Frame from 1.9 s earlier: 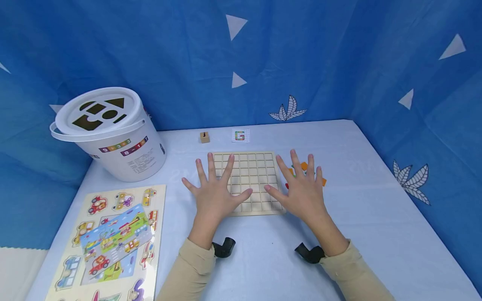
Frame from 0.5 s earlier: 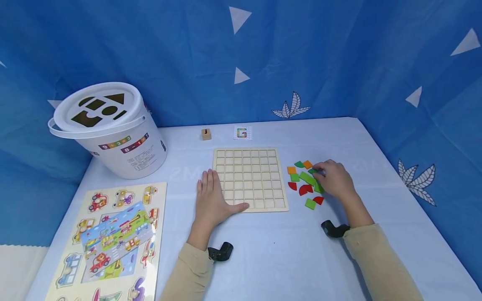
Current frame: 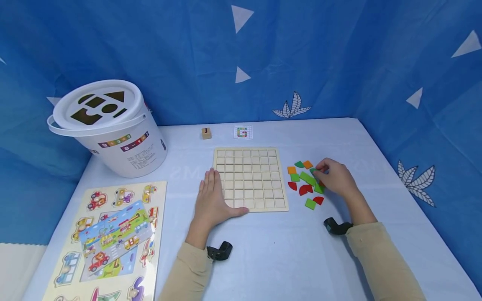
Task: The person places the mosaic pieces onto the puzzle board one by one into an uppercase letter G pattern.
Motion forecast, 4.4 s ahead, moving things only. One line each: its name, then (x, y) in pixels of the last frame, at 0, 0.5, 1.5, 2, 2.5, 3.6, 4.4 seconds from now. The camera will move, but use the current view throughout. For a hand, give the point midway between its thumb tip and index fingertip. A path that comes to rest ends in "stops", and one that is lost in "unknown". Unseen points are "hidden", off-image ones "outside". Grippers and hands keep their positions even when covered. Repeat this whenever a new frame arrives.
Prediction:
dark green quarter-circle tile: (313, 171) (300, 158) (255, 156) stops
right hand: (317, 172) (299, 159) (254, 156) (253, 158) (254, 160) (291, 158) (309, 165)

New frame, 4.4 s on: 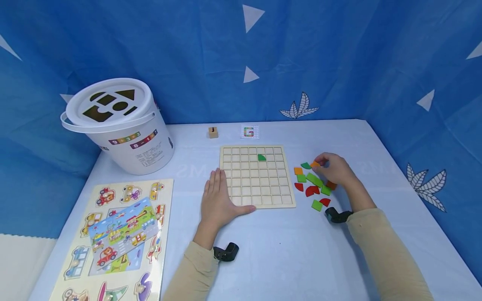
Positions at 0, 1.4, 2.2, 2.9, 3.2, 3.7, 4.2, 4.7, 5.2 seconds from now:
orange square tile: (316, 165) (253, 156) stops
light green square tile: (312, 177) (312, 177) (312, 177) (312, 177) (311, 177) (309, 172) (272, 156) (245, 156) (244, 157)
right hand: (316, 166) (253, 156) (255, 155) (312, 174) (314, 180) (311, 173) (274, 155) (246, 156) (246, 159)

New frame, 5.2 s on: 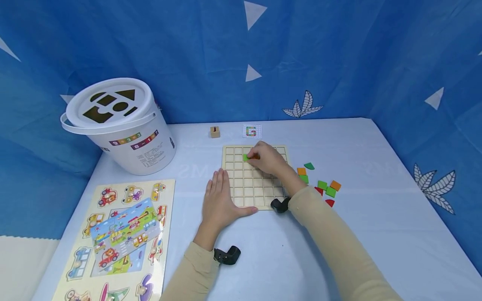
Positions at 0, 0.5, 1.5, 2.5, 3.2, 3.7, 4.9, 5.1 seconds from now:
dark green quarter-circle tile: (309, 166) (309, 165) (310, 165) (280, 148) (239, 155) stops
right hand: (248, 159) (290, 153) (310, 167) (279, 148) (238, 154) (236, 157) (244, 154) (261, 154)

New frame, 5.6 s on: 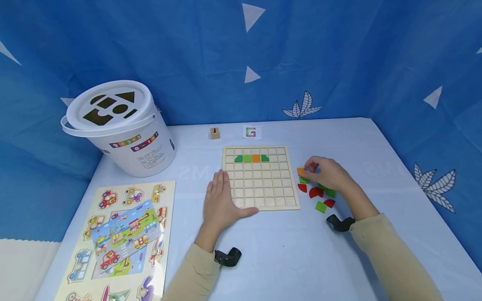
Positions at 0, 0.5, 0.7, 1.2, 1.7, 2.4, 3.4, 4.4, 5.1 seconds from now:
light green square tile: (304, 179) (310, 177) (311, 176) (305, 168) (263, 162) (238, 165) stops
orange square tile: (301, 171) (301, 171) (301, 171) (301, 171) (301, 171) (301, 171) hidden (301, 170) (287, 165)
right hand: (303, 174) (312, 178) (312, 178) (306, 169) (262, 161) (238, 165) (263, 163) (303, 170) (286, 165)

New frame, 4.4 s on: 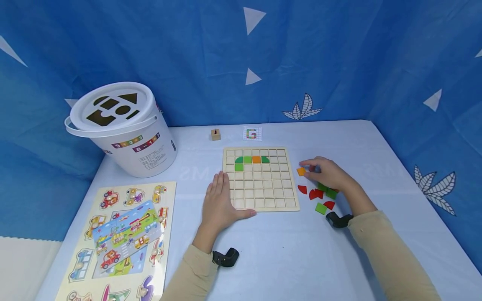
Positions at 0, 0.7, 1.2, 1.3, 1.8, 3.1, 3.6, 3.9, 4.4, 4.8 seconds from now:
orange square tile: (301, 171) (287, 166) (256, 169) (251, 171) (239, 175) stops
light green square tile: (322, 186) (322, 186) (322, 186) (322, 186) (322, 186) hidden (322, 185) (323, 187) (307, 178) (270, 176)
right hand: (303, 171) (286, 167) (255, 170) (250, 172) (237, 175) (301, 180) (320, 188) (321, 190) (304, 181) (267, 179)

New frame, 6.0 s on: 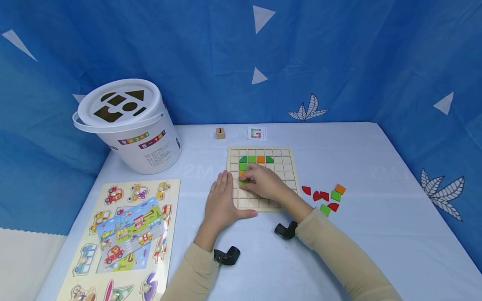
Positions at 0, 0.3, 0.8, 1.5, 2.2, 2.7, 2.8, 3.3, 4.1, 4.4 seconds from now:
red quarter-circle tile: (307, 190) (307, 190) (307, 189) (307, 189) (283, 178) (253, 187) (250, 190) (245, 190) stops
right hand: (239, 185) (242, 188) (282, 182) (307, 193) (278, 181) (249, 189) (246, 190) (239, 192) (241, 195) (243, 196)

